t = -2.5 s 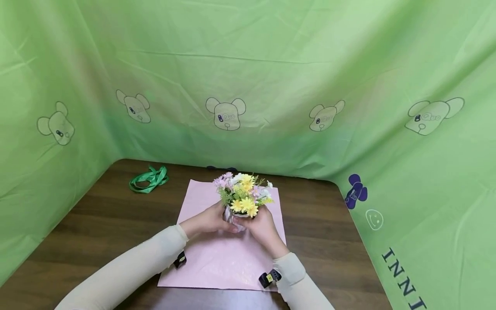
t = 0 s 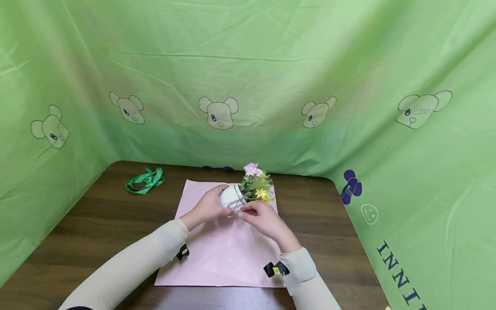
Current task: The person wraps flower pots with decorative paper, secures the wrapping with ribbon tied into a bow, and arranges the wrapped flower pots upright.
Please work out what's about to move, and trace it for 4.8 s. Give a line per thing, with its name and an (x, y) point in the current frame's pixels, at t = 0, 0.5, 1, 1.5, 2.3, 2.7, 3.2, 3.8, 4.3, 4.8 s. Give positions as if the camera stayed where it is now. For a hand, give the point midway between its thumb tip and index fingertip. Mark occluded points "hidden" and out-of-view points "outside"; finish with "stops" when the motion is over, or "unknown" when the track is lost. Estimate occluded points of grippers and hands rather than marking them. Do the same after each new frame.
white pot with flowers: (246, 190) (251, 192) (259, 194) (270, 196) (256, 207) (270, 204) (246, 207) stops
left hand: (236, 201) (239, 206) (242, 208) (248, 208) (249, 210) (248, 210) (247, 210) (247, 210) (247, 208) (232, 199)
right hand: (244, 214) (246, 210) (245, 208) (247, 206) (251, 203) (243, 207) (250, 208) stops

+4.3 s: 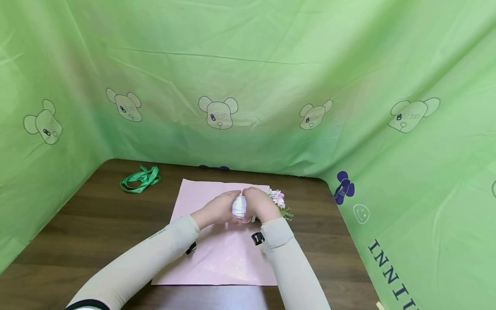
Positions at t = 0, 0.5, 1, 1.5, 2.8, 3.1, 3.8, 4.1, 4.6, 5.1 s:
left hand: (245, 207) (230, 198) (182, 207) (177, 214) (177, 219) (177, 215) (185, 203) (192, 199) (208, 198) (212, 196)

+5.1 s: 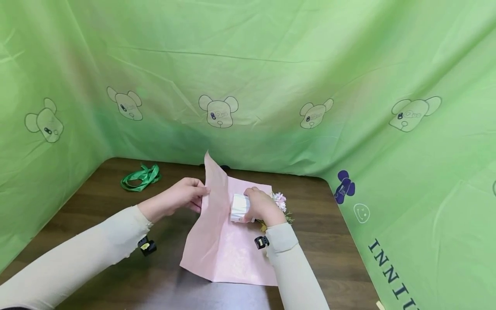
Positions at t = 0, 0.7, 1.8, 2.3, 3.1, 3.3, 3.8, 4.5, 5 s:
white pot with flowers: (243, 208) (243, 207) (280, 204) (271, 226) (271, 224) (271, 224) (271, 224) (278, 196) (278, 197)
pink wrapping paper: (225, 226) (237, 229) (239, 228) (239, 226) (241, 224) (242, 224) (248, 225) stops
left hand: (212, 195) (244, 192) (256, 204) (251, 206) (251, 194) (250, 196) (251, 200) stops
right hand: (248, 209) (248, 210) (252, 203) (253, 203) (265, 202) (266, 201) (269, 199) (262, 206) (271, 208)

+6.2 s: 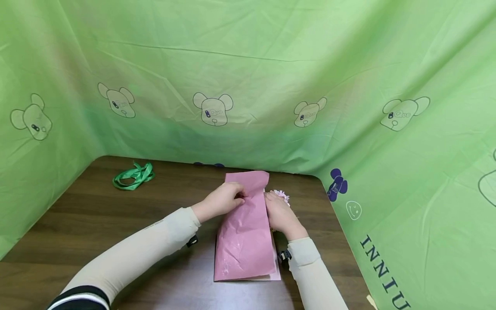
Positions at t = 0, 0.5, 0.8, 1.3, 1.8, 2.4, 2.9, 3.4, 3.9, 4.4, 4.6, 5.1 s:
white pot with flowers: (281, 198) (278, 223) (281, 222) (281, 222) (281, 222) (281, 222) (278, 201) (274, 190) (264, 184) (257, 183) stops
left hand: (250, 201) (257, 201) (257, 200) (259, 205) (257, 206) (256, 207) (255, 209) (255, 211) (254, 211) (255, 209) (252, 209) (250, 212)
right hand: (261, 206) (266, 204) (273, 199) (277, 200) (275, 204) (278, 198) (274, 196) (271, 200) (267, 201) (263, 205) (261, 207) (256, 209)

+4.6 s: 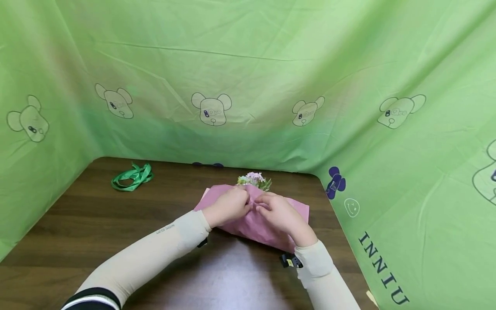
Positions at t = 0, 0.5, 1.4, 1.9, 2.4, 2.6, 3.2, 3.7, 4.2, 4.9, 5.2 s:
pink wrapping paper: (251, 219) (249, 216) (243, 214) (244, 214) (244, 215) (243, 215) (238, 214) stops
left hand: (252, 208) (250, 211) (243, 213) (247, 211) (245, 214) (245, 212) (216, 193) (208, 203) (202, 209) (208, 213) (213, 216)
right hand: (261, 206) (256, 208) (251, 209) (252, 208) (252, 208) (250, 209) (247, 208) stops

